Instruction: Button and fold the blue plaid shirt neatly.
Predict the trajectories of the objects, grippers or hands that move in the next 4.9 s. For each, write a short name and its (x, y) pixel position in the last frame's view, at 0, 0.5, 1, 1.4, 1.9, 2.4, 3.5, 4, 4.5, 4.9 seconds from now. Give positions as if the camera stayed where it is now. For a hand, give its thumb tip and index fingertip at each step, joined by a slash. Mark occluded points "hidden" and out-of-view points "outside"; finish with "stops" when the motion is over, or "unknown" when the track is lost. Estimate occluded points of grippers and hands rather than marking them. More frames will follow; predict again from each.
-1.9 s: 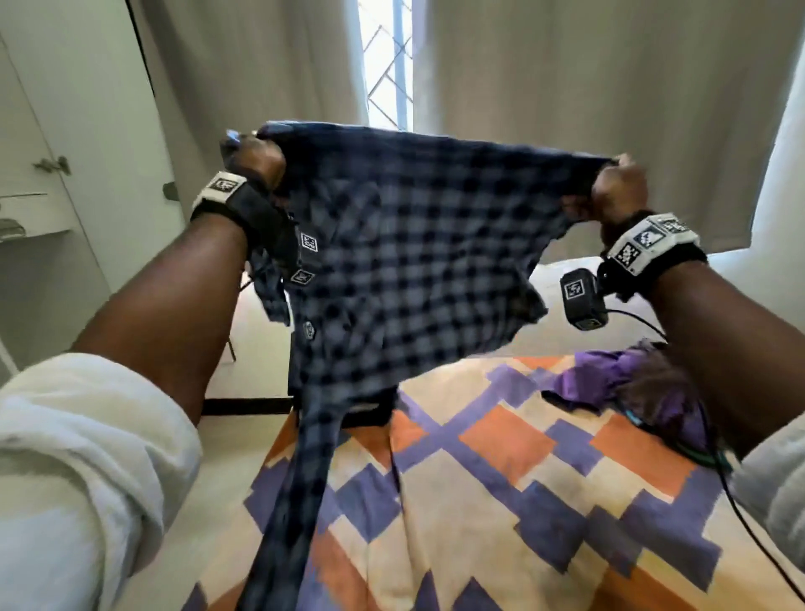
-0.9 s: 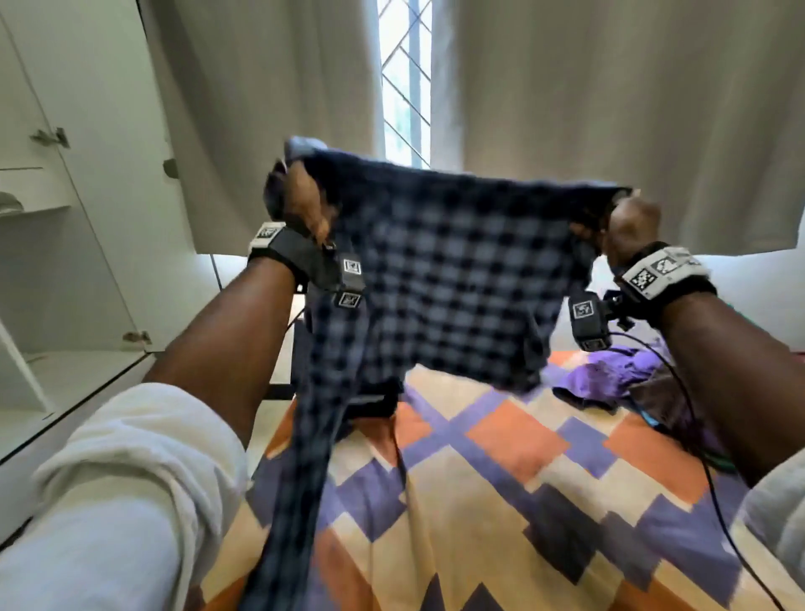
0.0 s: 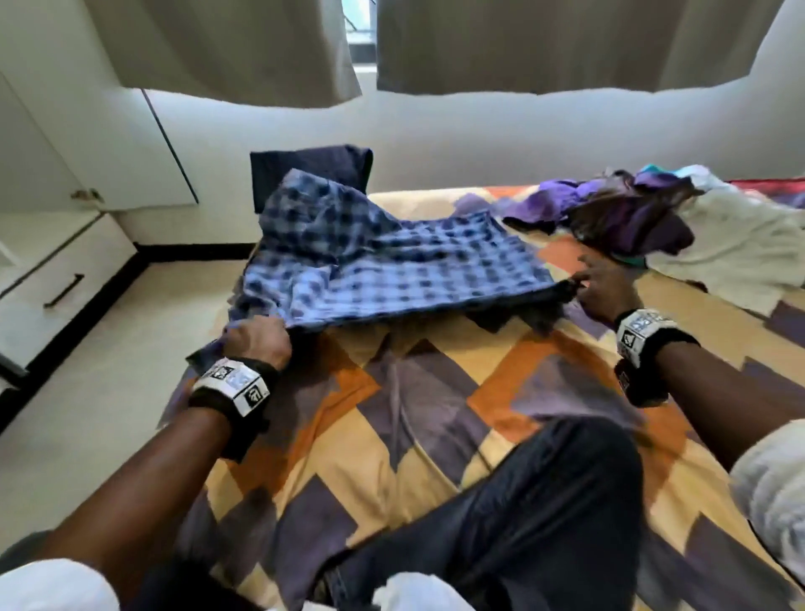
blue plaid shirt: (384, 262) (392, 291) (411, 355) (420, 352) (420, 352) (423, 343) (426, 358) (426, 358) (411, 352) (401, 362)
left hand: (275, 337)/(275, 330) (323, 399)/(315, 404) (342, 528)/(318, 505) (418, 320)/(405, 328) (412, 266)/(409, 267) (419, 251)/(408, 259) (434, 271)/(420, 272) (286, 357)/(283, 352) (213, 466)/(207, 461) (203, 461)/(196, 476)
right hand: (582, 291)/(577, 280) (590, 360)/(584, 349) (610, 437)/(608, 426) (554, 337)/(566, 345) (502, 265)/(504, 261) (509, 236)/(526, 247) (520, 314)/(526, 308) (411, 337)/(417, 329) (235, 521)/(253, 470) outside

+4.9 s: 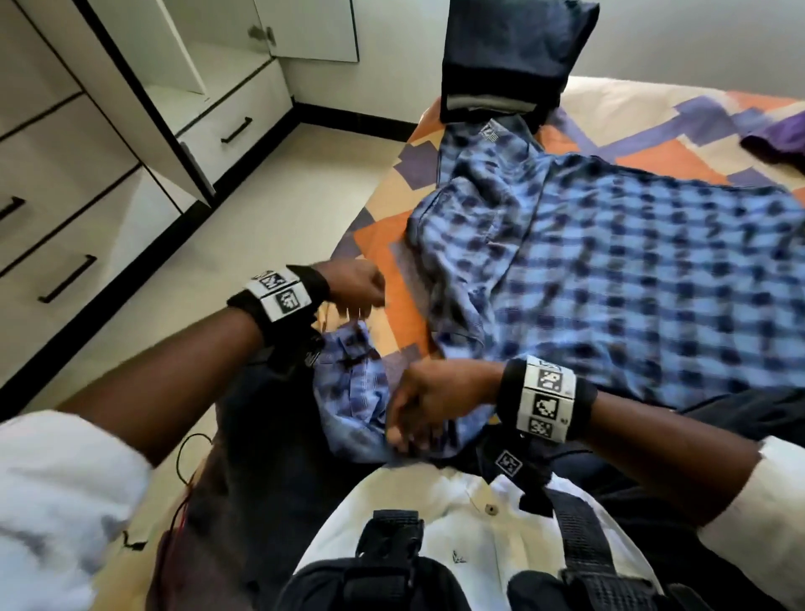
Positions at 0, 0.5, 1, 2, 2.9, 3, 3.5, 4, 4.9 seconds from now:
blue plaid shirt: (604, 271) (595, 264) (561, 264) (558, 236) (538, 267) (541, 274) (569, 257) (569, 257) (552, 257)
left hand: (379, 305)/(371, 315) (426, 229)/(418, 240) (387, 214)/(386, 212) (391, 165)/(388, 172) (436, 141)/(435, 147) (438, 140)/(436, 145) (431, 266)/(421, 268) (473, 318)/(469, 304) (544, 366)/(541, 360)
right hand: (396, 430)/(403, 440) (426, 334)/(438, 321) (395, 330)/(397, 322) (470, 248)/(471, 256) (524, 131)/(529, 126) (521, 144)/(529, 124) (470, 309)/(485, 308) (546, 337)/(546, 345) outside

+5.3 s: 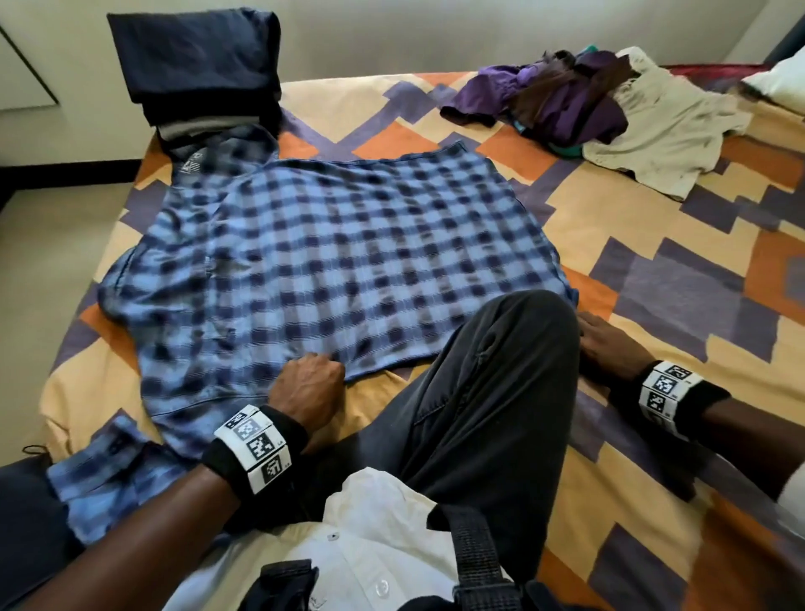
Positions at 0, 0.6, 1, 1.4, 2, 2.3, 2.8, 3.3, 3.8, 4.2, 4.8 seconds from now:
blue plaid shirt: (321, 258) (322, 233) (323, 228) (322, 225) (312, 211) (305, 215) (271, 204) (295, 218) (301, 216) (308, 220) (295, 234)
left hand: (325, 384)/(328, 382) (286, 288)/(295, 285) (268, 242)/(286, 244) (285, 236)/(297, 237) (215, 274)/(220, 273) (174, 314)/(212, 301) (152, 289)/(165, 283) (168, 313)/(152, 321) (156, 304)/(142, 286) (222, 285)/(204, 230) (237, 256)/(221, 237)
right hand: (572, 363)/(558, 341) (556, 245)/(554, 239) (510, 204)/(497, 194) (512, 211)/(498, 211) (354, 244)/(348, 249) (224, 434)/(192, 408) (108, 154)/(110, 118) (257, 300)/(250, 300) (287, 266)/(296, 267) (274, 194)/(267, 198) (192, 129)/(184, 134)

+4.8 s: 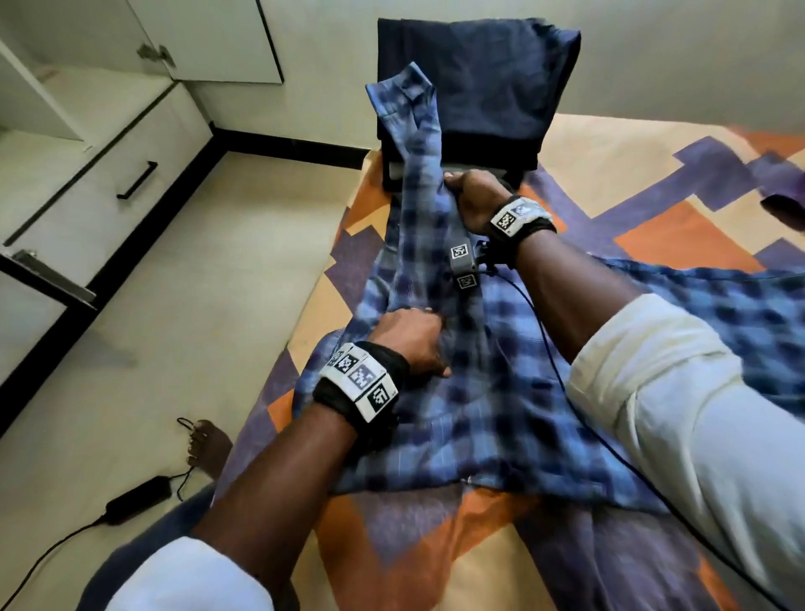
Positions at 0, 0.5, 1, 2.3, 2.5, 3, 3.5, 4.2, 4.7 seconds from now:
blue plaid shirt: (528, 365) (532, 372) (536, 369) (542, 375) (556, 396) (625, 434) (580, 385) (573, 369) (568, 364)
left hand: (447, 372)/(431, 334) (449, 375)/(436, 332) (449, 377)/(439, 329) (456, 360)/(439, 309) (457, 369)/(433, 323) (407, 382)/(406, 320) (439, 411)/(448, 363) (509, 404)/(475, 415) (505, 372)/(479, 367)
right hand: (438, 186)/(426, 190) (421, 136)/(411, 144) (473, 114)/(481, 116) (499, 52)/(500, 39) (569, 77)/(538, 56) outside outside outside outside

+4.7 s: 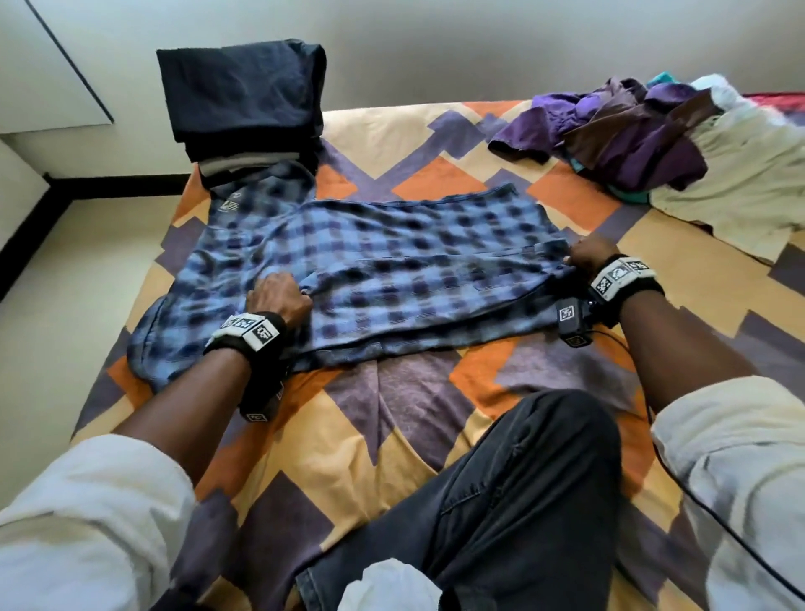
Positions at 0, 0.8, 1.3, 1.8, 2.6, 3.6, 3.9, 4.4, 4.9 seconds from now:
left hand: (304, 290)/(288, 294) (382, 337)/(361, 296) (341, 331)/(322, 302) (221, 359)/(209, 370) (178, 394)/(166, 376) (218, 378)/(222, 363) (216, 380)/(212, 373) (216, 359)/(204, 351) (203, 352)/(202, 361)
right hand: (565, 246)/(568, 253) (504, 304)/(528, 279) (504, 310)/(495, 276) (322, 267)/(316, 257) (321, 379)/(331, 362) (361, 348)/(360, 333) (369, 341)/(371, 340) (361, 333)/(364, 332) (337, 266)/(344, 267)

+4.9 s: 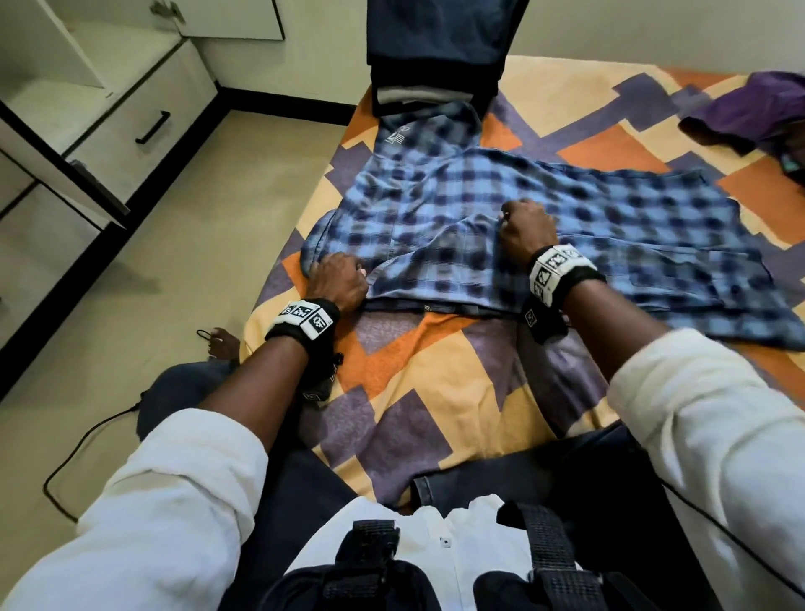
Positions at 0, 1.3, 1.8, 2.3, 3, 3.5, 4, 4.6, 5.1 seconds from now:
blue plaid shirt: (503, 237) (515, 230) (504, 248) (517, 239) (518, 257) (530, 256) (499, 257) stops
left hand: (364, 267)/(358, 275) (494, 190)/(489, 190) (478, 159)/(480, 160) (472, 152)/(471, 143) (458, 256)/(461, 250) (529, 252)/(494, 255) (667, 285)/(629, 283) (656, 293)/(630, 280) (653, 295)/(626, 283)
right hand: (505, 217)/(507, 220) (702, 224)/(698, 213) (682, 177)/(670, 171) (742, 165)/(735, 163) (774, 288)/(773, 283) (751, 296)/(754, 297) (732, 210)/(758, 219) (763, 199)/(774, 202) (785, 217)/(786, 213)

